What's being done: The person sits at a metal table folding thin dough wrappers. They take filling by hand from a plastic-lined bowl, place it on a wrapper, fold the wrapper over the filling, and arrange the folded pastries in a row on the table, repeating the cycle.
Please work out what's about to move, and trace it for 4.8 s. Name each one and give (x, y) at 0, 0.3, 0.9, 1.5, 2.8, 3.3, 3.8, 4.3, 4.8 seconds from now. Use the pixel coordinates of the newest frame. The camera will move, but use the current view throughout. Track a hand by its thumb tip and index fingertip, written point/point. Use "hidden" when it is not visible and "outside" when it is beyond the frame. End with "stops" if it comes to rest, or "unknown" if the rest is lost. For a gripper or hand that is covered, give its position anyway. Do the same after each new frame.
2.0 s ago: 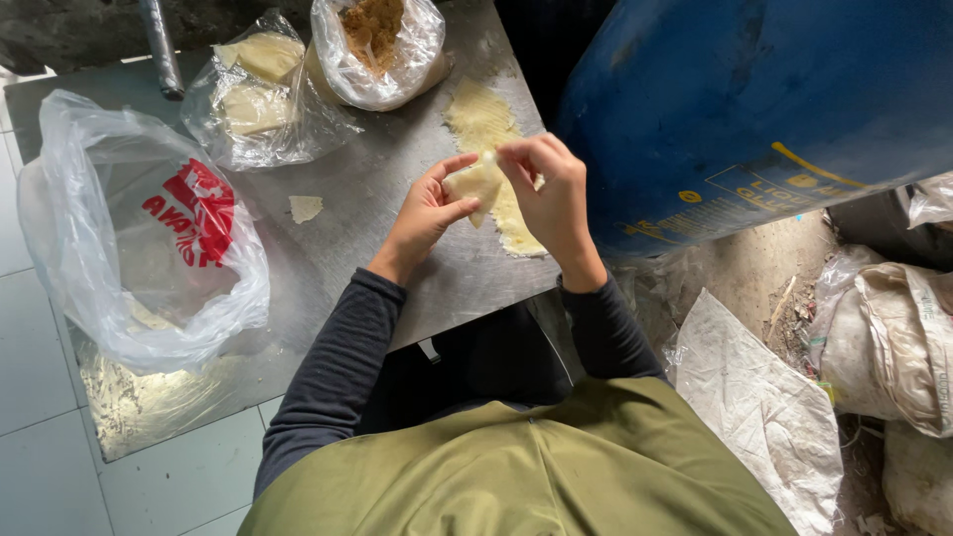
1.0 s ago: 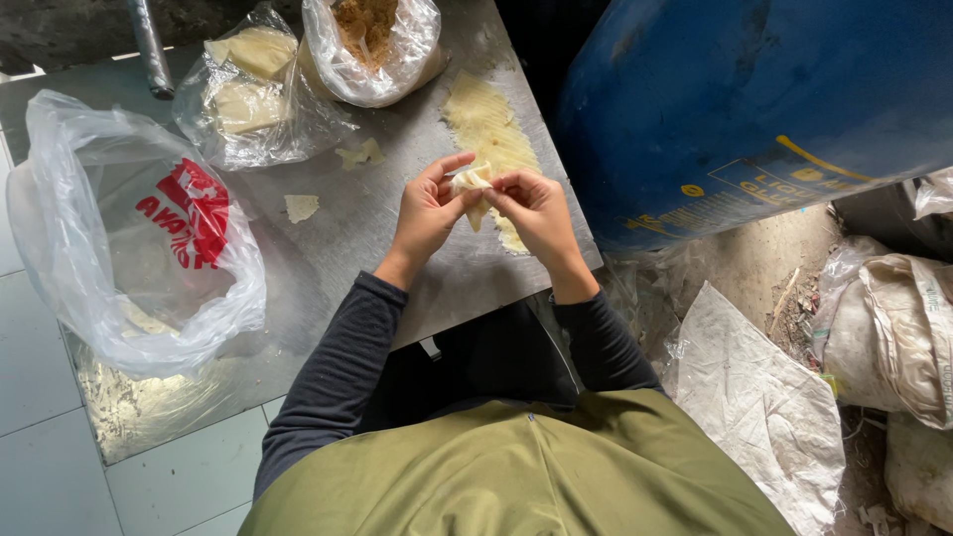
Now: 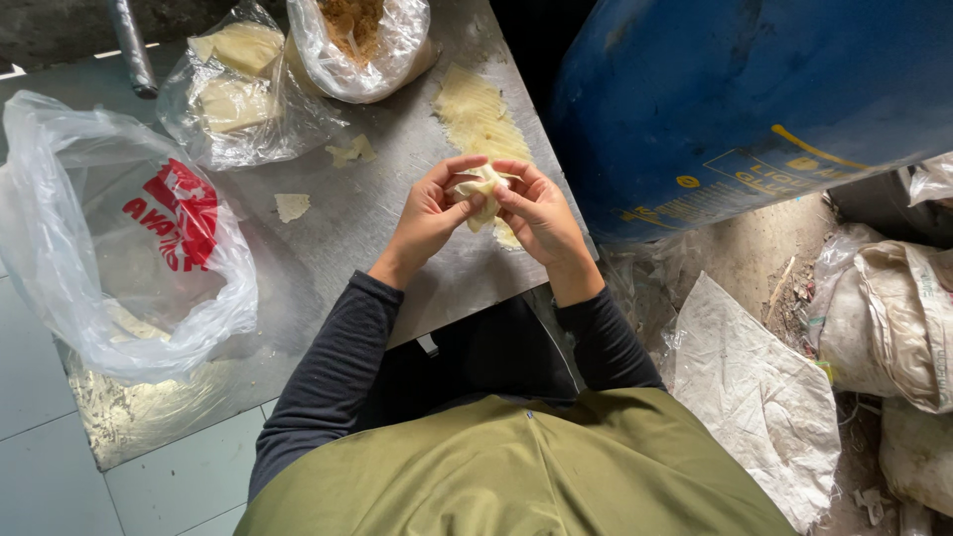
pale dough wrapper bunch: (478, 191) (463, 179) (430, 252) (483, 261) hidden (481, 258) (502, 263) (492, 251) (495, 261)
thin dough wrapper: hidden (557, 179) (528, 231) (529, 224) hidden hidden hidden hidden hidden
left hand: (482, 196)/(483, 158) (454, 178)/(455, 143) (420, 251)/(408, 227) (487, 259)/(476, 233) unknown
right hand: (504, 188)/(497, 166) (565, 180)/(559, 162) (537, 232)/(524, 225) (501, 273)/(519, 241) (532, 236)/(521, 227) (524, 247)/(515, 223) (524, 250)/(513, 243) (519, 255)/(524, 243) (509, 271)/(510, 264)

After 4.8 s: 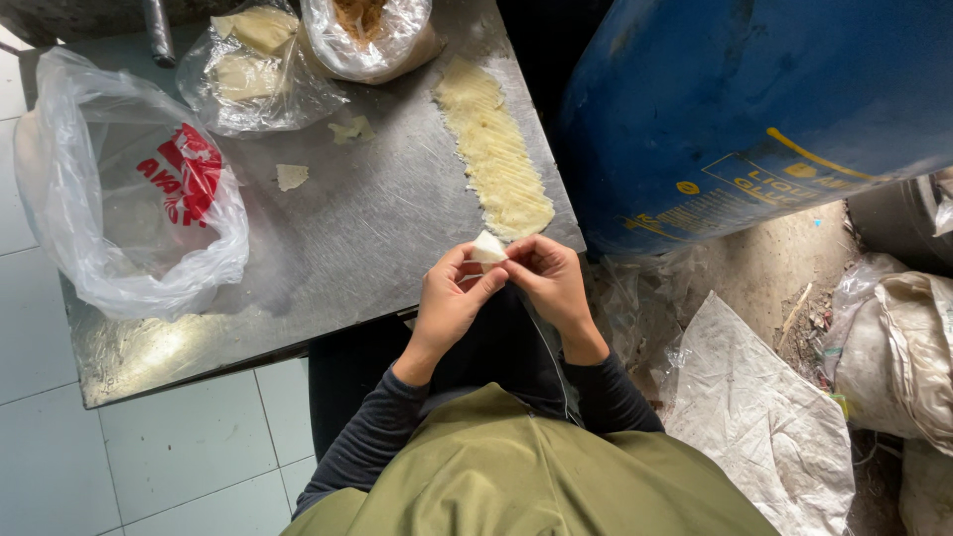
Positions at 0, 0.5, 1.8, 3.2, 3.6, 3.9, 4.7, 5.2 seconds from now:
pale dough wrapper bunch: (488, 250) (483, 258) (460, 255) (452, 249) (469, 254) (511, 270) (521, 239) (521, 243)
left hand: (498, 267)/(496, 248) (486, 263)/(490, 254) (455, 254)/(458, 246) (436, 246)/(439, 230) (463, 244)/(463, 240) (521, 288)/(505, 259) (508, 241)/(504, 239) (512, 248)/(495, 238)
right hand: (502, 262)/(504, 255) (498, 275)/(501, 257) (524, 248)/(517, 235) (527, 222)/(530, 220) (528, 223)/(541, 212) (524, 263)/(516, 252) (534, 231)/(532, 212) (536, 232)/(537, 218)

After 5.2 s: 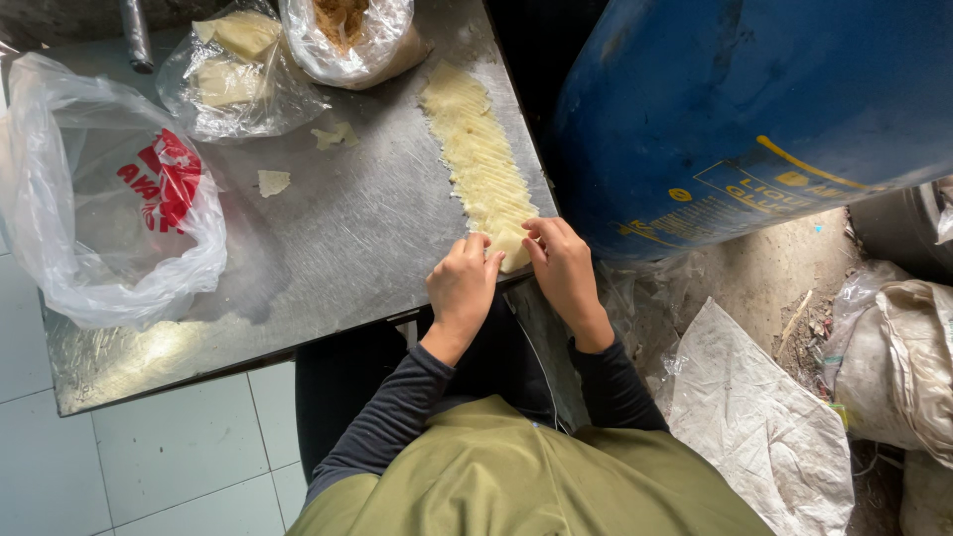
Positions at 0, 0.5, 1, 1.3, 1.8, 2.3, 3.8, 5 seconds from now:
left hand: (501, 254)/(485, 244) (496, 259)/(479, 262) (499, 258)/(481, 263) (499, 259)/(484, 260) (498, 258)/(487, 259) (500, 258)/(486, 258) (424, 268)/(385, 239) (539, 273)/(482, 205)
right hand: (525, 239)/(527, 224) (540, 242)/(546, 240) (539, 243)/(545, 238) (537, 244)/(543, 239) (544, 245)/(548, 240) (547, 239)/(550, 237) (563, 213)/(562, 204) outside

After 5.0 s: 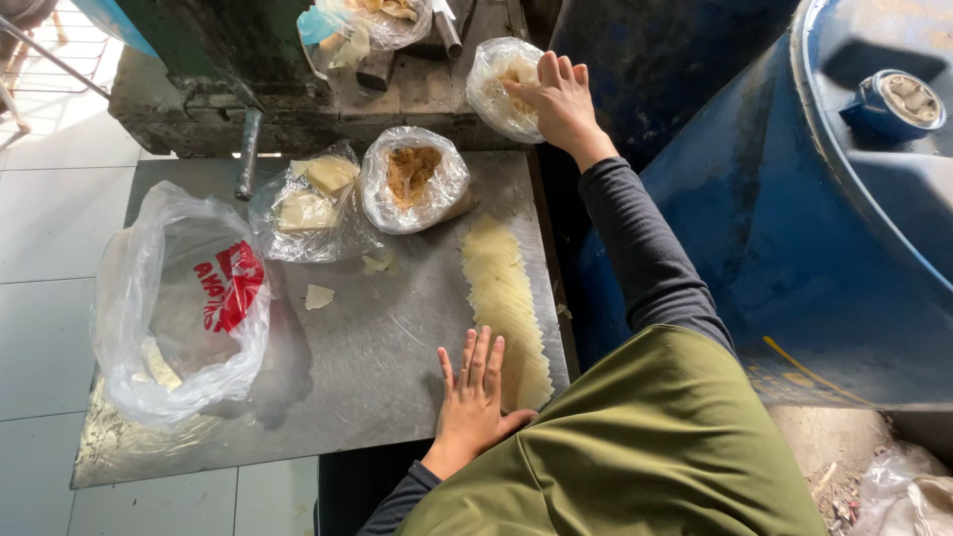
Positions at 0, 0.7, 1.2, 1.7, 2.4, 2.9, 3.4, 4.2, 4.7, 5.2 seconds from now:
right hand: (537, 95)/(493, 70) (547, 104)/(524, 101) (585, 114)/(559, 93) (570, 358)/(542, 364) (559, 387)/(521, 368) (552, 377)/(512, 372) (542, 345)/(504, 352) (543, 354)/(510, 332) (543, 347)/(500, 348) (535, 318)/(496, 316)

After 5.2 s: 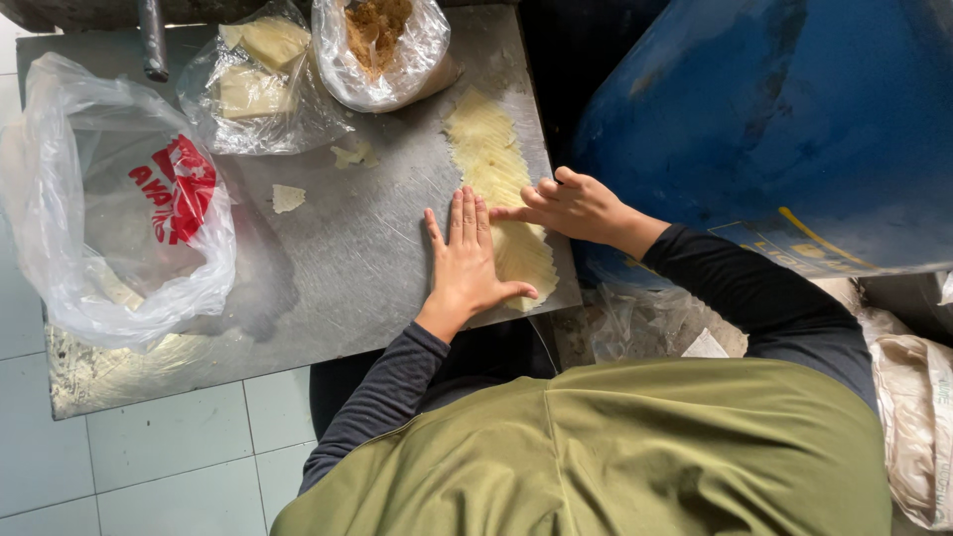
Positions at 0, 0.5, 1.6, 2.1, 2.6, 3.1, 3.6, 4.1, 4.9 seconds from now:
left hand: (537, 296)/(473, 196) (536, 279)/(472, 188) (533, 255)/(477, 168) (532, 254)/(475, 168) (531, 259)/(476, 169) (525, 253)/(472, 175) (524, 253)/(471, 176) (523, 248)/(467, 167) (525, 237)/(471, 157)
right hand: (531, 206)/(489, 208) (565, 91)/(524, 45) outside outside unknown

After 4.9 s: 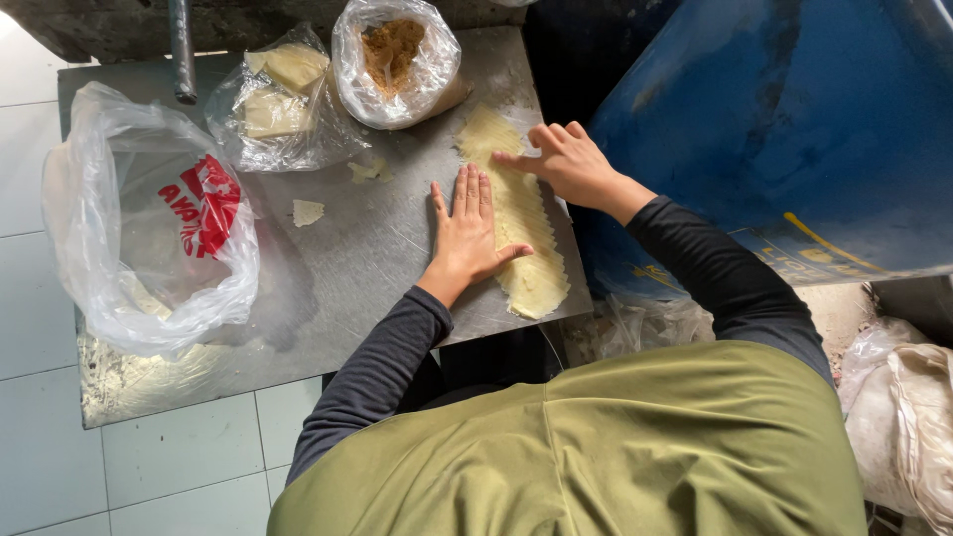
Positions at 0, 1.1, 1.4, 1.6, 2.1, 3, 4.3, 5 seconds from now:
left hand: (533, 249)/(480, 172) (538, 249)/(483, 174) (535, 253)/(481, 175) (530, 249)/(476, 173) (525, 242)/(474, 169) (527, 230)/(472, 160) (519, 212)/(465, 146) (525, 215)/(469, 148)

